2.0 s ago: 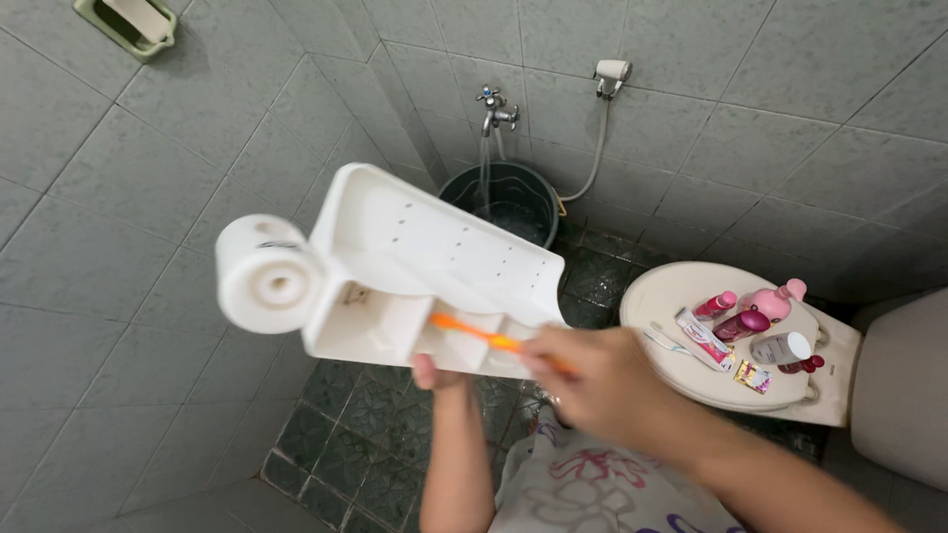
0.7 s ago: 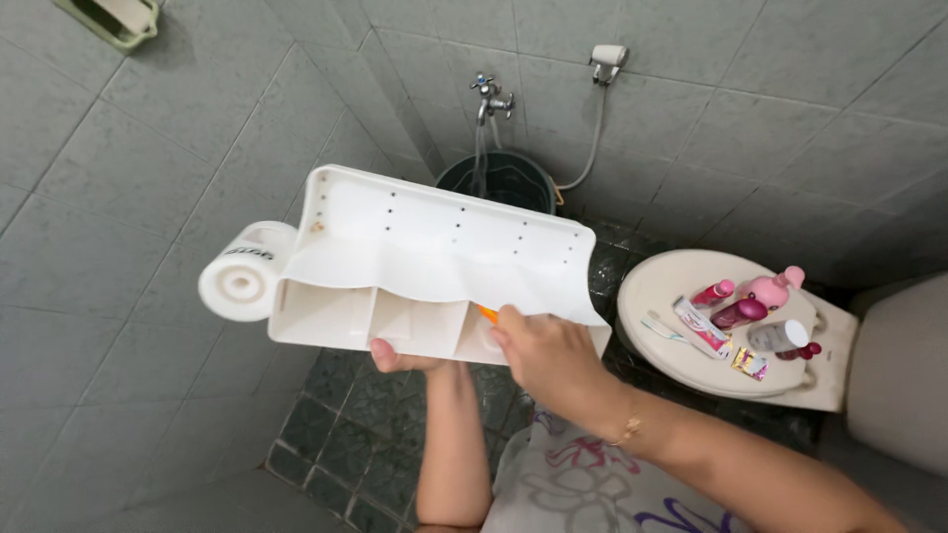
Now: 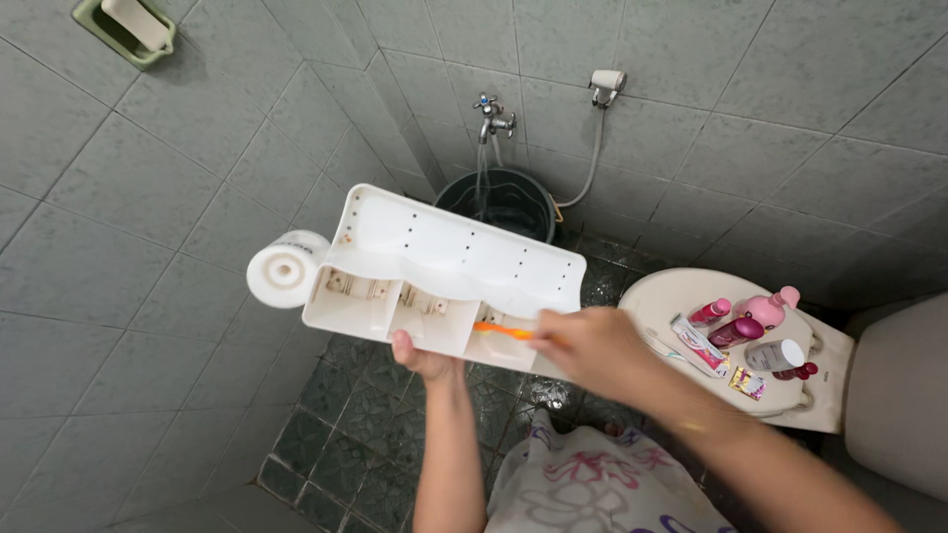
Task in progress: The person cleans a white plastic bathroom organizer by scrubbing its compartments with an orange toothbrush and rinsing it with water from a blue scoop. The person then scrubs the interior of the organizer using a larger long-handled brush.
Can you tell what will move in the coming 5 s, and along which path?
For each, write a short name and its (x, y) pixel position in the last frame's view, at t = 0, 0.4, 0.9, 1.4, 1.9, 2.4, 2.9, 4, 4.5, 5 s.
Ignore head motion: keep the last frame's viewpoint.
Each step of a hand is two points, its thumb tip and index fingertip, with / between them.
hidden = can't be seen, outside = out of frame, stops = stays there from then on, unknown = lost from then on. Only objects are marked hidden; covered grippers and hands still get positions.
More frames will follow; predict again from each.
white plastic bathroom organizer: (437, 281) (448, 283) (443, 283) (484, 284) (473, 266) (464, 269) (457, 266) (472, 274) (494, 276) (500, 277)
orange toothbrush: (518, 333) (555, 325) (555, 347) (444, 270) (448, 264) (440, 283) (441, 286) (472, 274) (502, 273) (501, 277)
left hand: (408, 333)/(393, 276) (391, 325)/(396, 274) (396, 308)/(399, 263) (473, 329)/(446, 262) (476, 322)/(424, 253) (462, 320)/(415, 254) (462, 323)/(408, 254) (470, 333)/(413, 256) (500, 332)/(436, 254) (503, 325)/(440, 252)
right hand: (534, 340)/(544, 340) (579, 352)/(575, 344) (572, 359)/(578, 352) (455, 303)/(455, 277) (466, 298)/(465, 282) (461, 309)/(459, 297) (456, 307)/(459, 300) (484, 300)/(486, 293) (525, 309)/(519, 285) (522, 308)/(523, 300)

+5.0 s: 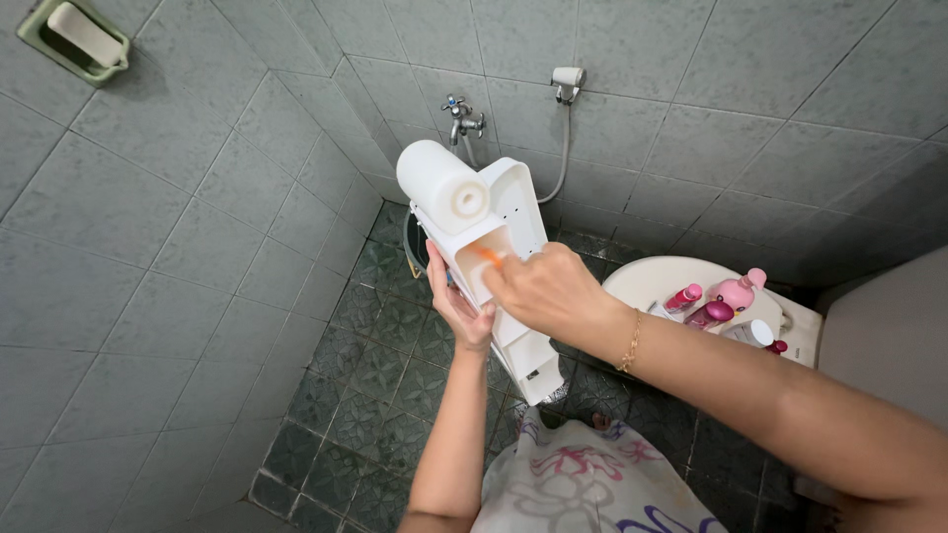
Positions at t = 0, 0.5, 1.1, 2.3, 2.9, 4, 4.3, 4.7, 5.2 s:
white plastic bathroom organizer: (489, 259) (485, 264) (484, 273) (473, 281) (478, 317) (466, 349) (453, 354) (445, 357) (379, 328)
orange toothbrush: (490, 256) (494, 247) (476, 270) (623, 228) (685, 270) (646, 241) (627, 256) (627, 256) hidden
left hand: (494, 302)/(429, 240) (495, 303)/(424, 244) (494, 309)/(423, 248) (462, 307)/(407, 260) (444, 324)/(440, 295) (427, 357)/(421, 337) (410, 363)/(408, 341) (403, 363)/(396, 353) (338, 339)/(343, 324)
right hand: (512, 285)/(513, 277) (514, 270)/(515, 257) (499, 283)/(505, 271) (514, 305)/(526, 301) (659, 327)/(657, 326) (638, 307)/(634, 289) (590, 317)/(590, 297) (561, 314)/(561, 300) (541, 279)/(543, 264)

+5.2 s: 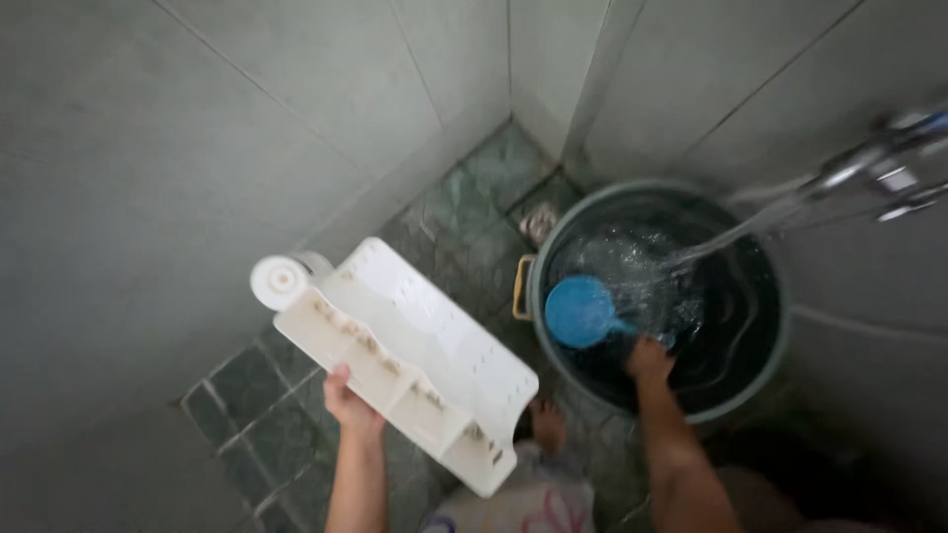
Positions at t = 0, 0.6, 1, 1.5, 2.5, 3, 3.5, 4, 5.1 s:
white plastic bathroom organizer: (403, 363) (367, 255) (421, 219) (413, 189) (358, 181) (332, 165) (290, 174) (278, 177) (341, 194)
blue water scoop: (582, 312) (518, 222) (440, 124) (297, 71) (237, 45) (247, 35) (436, 94) (553, 230) (258, 49)
left hand: (342, 370)/(358, 328) (316, 268)/(306, 243) (382, 212)/(350, 192) (369, 178)/(341, 181) (336, 181)/(313, 200) (299, 184)/(264, 202) (265, 195)/(223, 213) (239, 214)/(224, 195) (291, 208)/(264, 190)
right hand: (625, 348)/(637, 328) (551, 299)/(557, 282) (544, 243)/(553, 226) (410, 162)/(420, 130) (366, 137)/(369, 115) (404, 146)/(391, 122) (522, 215)/(538, 183) (556, 268)/(573, 270) (397, 157)/(382, 105)

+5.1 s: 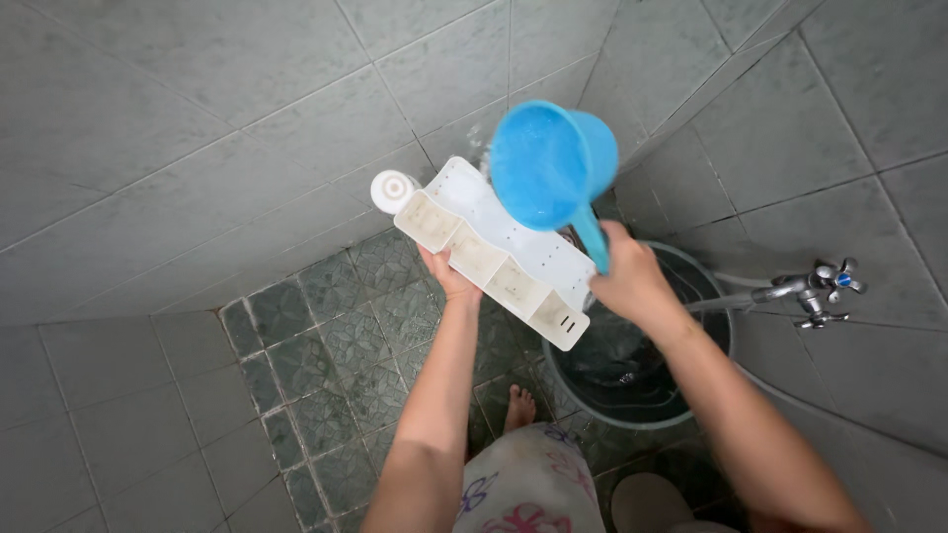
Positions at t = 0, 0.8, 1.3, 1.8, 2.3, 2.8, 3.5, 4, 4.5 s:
white plastic bathroom organizer: (492, 252) (455, 230) (435, 211) (438, 213) (426, 223) (435, 223) (450, 237) stops
blue water scoop: (551, 166) (419, 126) (461, 146) (382, 107) (656, 321) (621, 323) (506, 208) (461, 152) (656, 302)
left hand: (447, 251)/(420, 220) (421, 199)/(368, 194) (399, 209)/(374, 210) (406, 219)/(379, 199) (392, 232)/(353, 205) (384, 236)/(388, 207) (429, 245)/(395, 232) (406, 245)/(377, 227) (414, 245)/(366, 221)
right hand: (596, 271)/(597, 220) (500, 243)/(494, 186) (548, 251)/(532, 209) (487, 235)/(472, 182) (625, 377)/(653, 365) (607, 383)/(619, 368) (565, 337)/(569, 280) (536, 283)/(533, 227) (656, 389)/(679, 353)

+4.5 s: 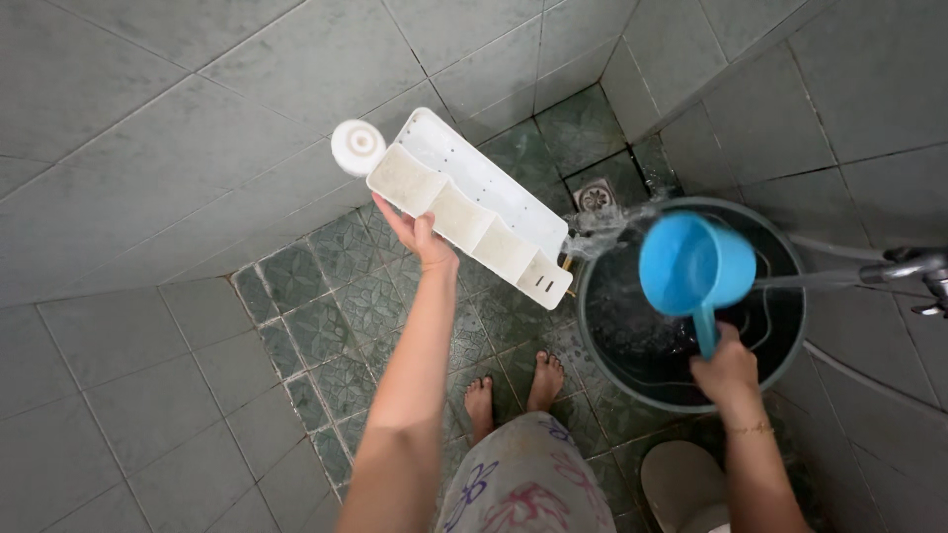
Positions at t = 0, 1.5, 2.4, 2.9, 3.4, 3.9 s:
white plastic bathroom organizer: (467, 204) (480, 158) (486, 199) (489, 229) (584, 283) (688, 441)
blue water scoop: (696, 266) (663, 322) (663, 322) (663, 322) hidden hidden
left hand: (430, 216)/(375, 191) (379, 268)/(324, 241) (472, 291)/(397, 241) (415, 283)/(427, 220) (502, 277)/(519, 233) (602, 384)/(641, 328)
right hand: (694, 358)/(719, 319) (506, 218)/(501, 199) (530, 306)/(525, 287) (568, 351)/(525, 315) (596, 413)/(581, 373) outside

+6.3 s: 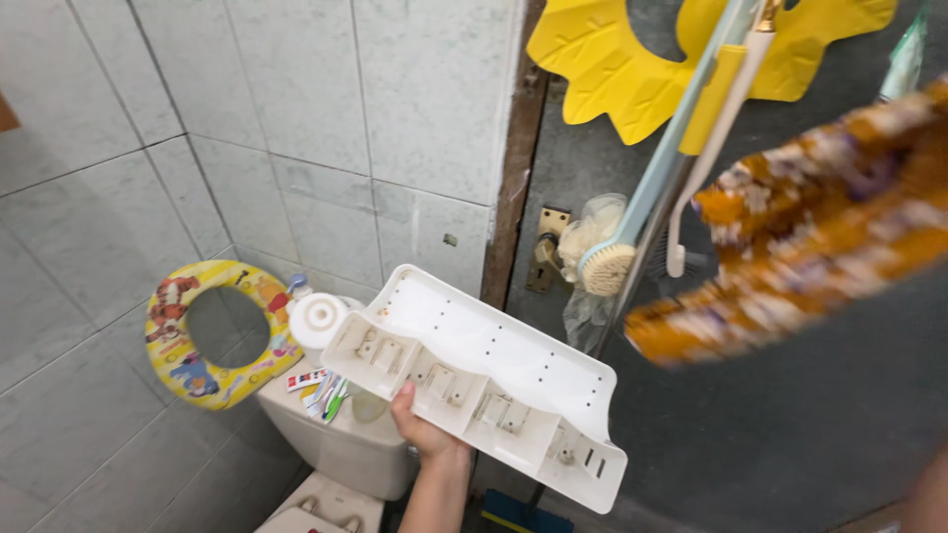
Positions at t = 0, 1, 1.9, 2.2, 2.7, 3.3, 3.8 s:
white plastic bathroom organizer: (467, 385) (455, 383) (444, 400) (428, 408) (369, 476) outside outside
long-handled cream brush with grey bristles: (715, 141) (715, 141) (722, 119) (685, 44) (417, 241) outside outside
orange floral cloth: (807, 237) (871, 257) (767, 278) (767, 278) hidden hidden hidden
green and white plastic pouch: (904, 62) (851, 101) (780, 129) (780, 129) hidden hidden hidden
left hand: (407, 388)/(416, 346) (392, 397)/(398, 357) (381, 411)/(389, 368) (362, 427)/(367, 383) (284, 517)/(296, 457) outside outside
right hand: outside (870, 14)/(871, 1) (763, 20)/(772, 8) (738, 9)/(744, 13) (516, 166)/(497, 190) outside outside

